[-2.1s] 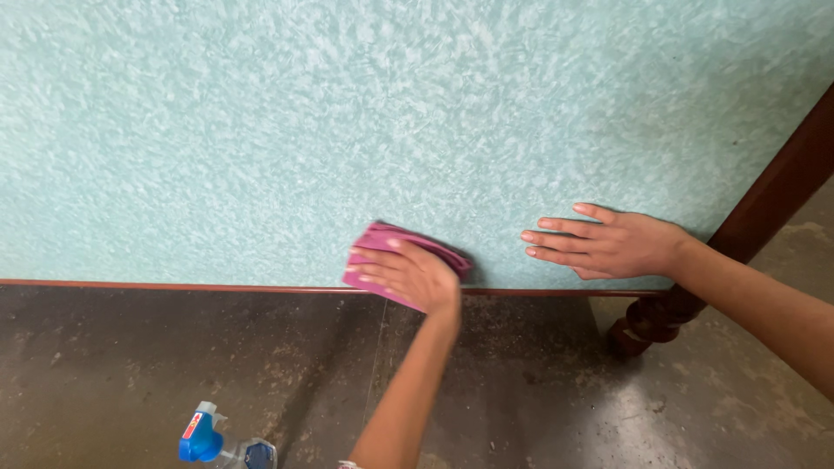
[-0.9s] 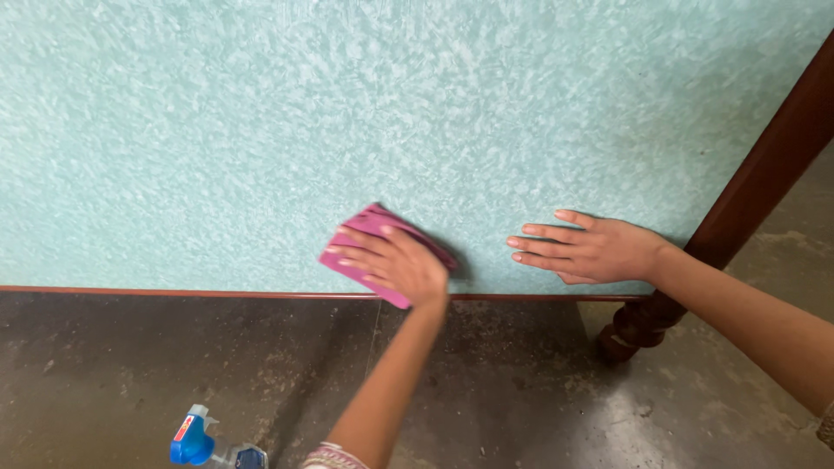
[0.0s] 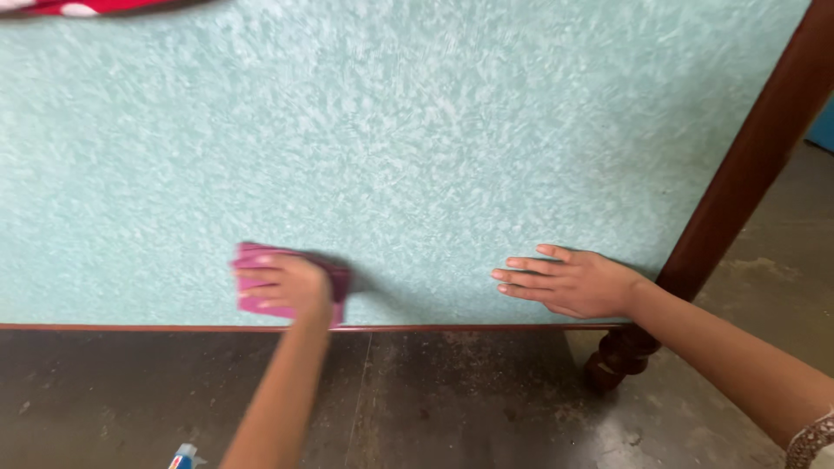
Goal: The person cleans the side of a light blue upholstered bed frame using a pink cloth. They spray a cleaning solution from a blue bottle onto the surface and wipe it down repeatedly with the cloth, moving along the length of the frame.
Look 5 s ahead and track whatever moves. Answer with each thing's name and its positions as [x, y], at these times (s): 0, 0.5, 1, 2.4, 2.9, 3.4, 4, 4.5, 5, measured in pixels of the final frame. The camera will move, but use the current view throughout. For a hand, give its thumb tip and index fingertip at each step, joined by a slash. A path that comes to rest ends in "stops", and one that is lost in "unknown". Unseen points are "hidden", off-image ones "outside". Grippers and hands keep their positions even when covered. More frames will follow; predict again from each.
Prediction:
pink cloth: [291, 283] [396, 266] [391, 140] [550, 262] [625, 128] [666, 99] [611, 232] [611, 264] [678, 94]
left hand: [264, 255]/[235, 271] [351, 278]/[329, 261] [298, 195]/[261, 145] [477, 216]/[447, 153] [490, 240]/[444, 156] [489, 244]/[443, 156] [485, 254]/[443, 161] stops
right hand: [543, 303]/[501, 286] [431, 320]/[392, 280] [432, 185]/[375, 153] [585, 294]/[531, 280] [598, 187]/[571, 150] [626, 176]/[620, 120] [634, 258]/[578, 246] [609, 298]/[574, 266] [634, 175]/[634, 114]

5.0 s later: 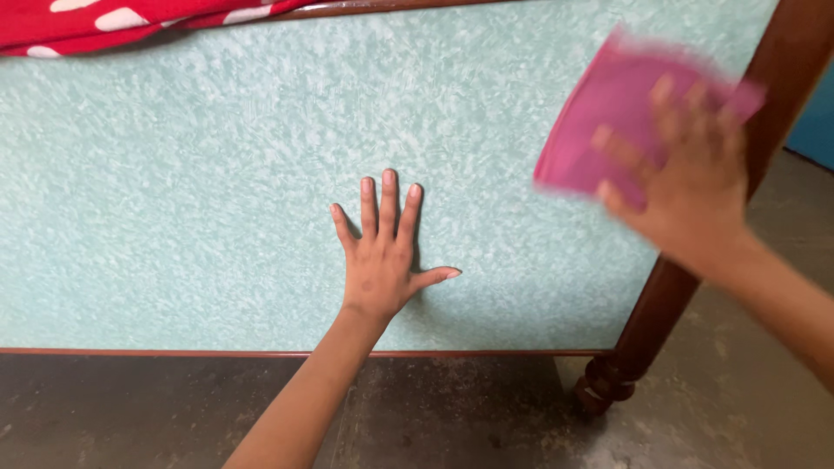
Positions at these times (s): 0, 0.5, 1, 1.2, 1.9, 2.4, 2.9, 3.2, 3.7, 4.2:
pink cloth: [639, 124] [575, 295] [552, 316] [544, 318] [542, 317] [467, 308] [360, 294] [332, 294] [222, 313] [252, 324]
left hand: [458, 277]/[412, 186] [457, 276]/[412, 186] [490, 358]/[525, 338] [517, 380]/[534, 365] [536, 346]/[571, 336] [462, 346]/[504, 318] [395, 310]/[377, 271] [357, 287]/[309, 267] [213, 290]/[172, 299] [231, 294]/[206, 285]
right hand: [601, 201]/[596, 142] [573, 329]/[543, 308] [563, 350]/[523, 330] [581, 342]/[539, 316] [635, 356]/[583, 331] [578, 356]/[534, 329] [524, 336]/[479, 318] [494, 319]/[447, 305] [493, 317]/[445, 294] [428, 320]/[369, 296]

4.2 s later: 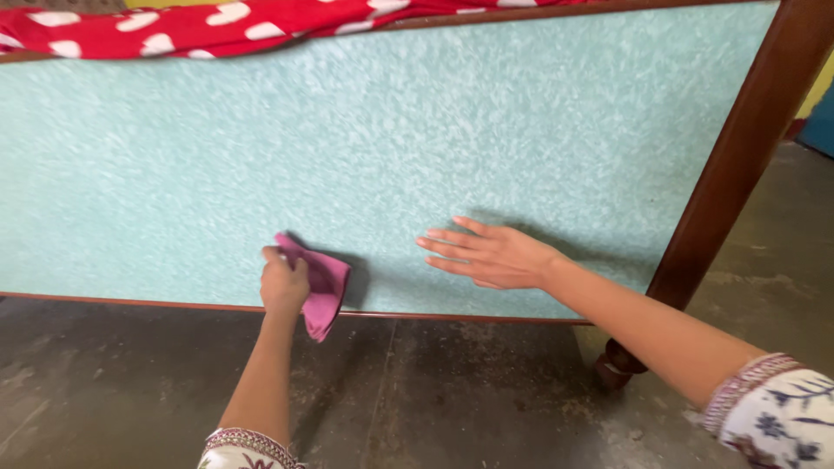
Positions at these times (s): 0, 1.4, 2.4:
pink cloth: [314, 285] [180, 250] [211, 228]
left hand: [299, 257]/[277, 250] [184, 217]/[175, 210] [206, 200]/[198, 201]
right hand: [471, 279]/[424, 254] [385, 165]/[384, 95] [433, 171]/[437, 100]

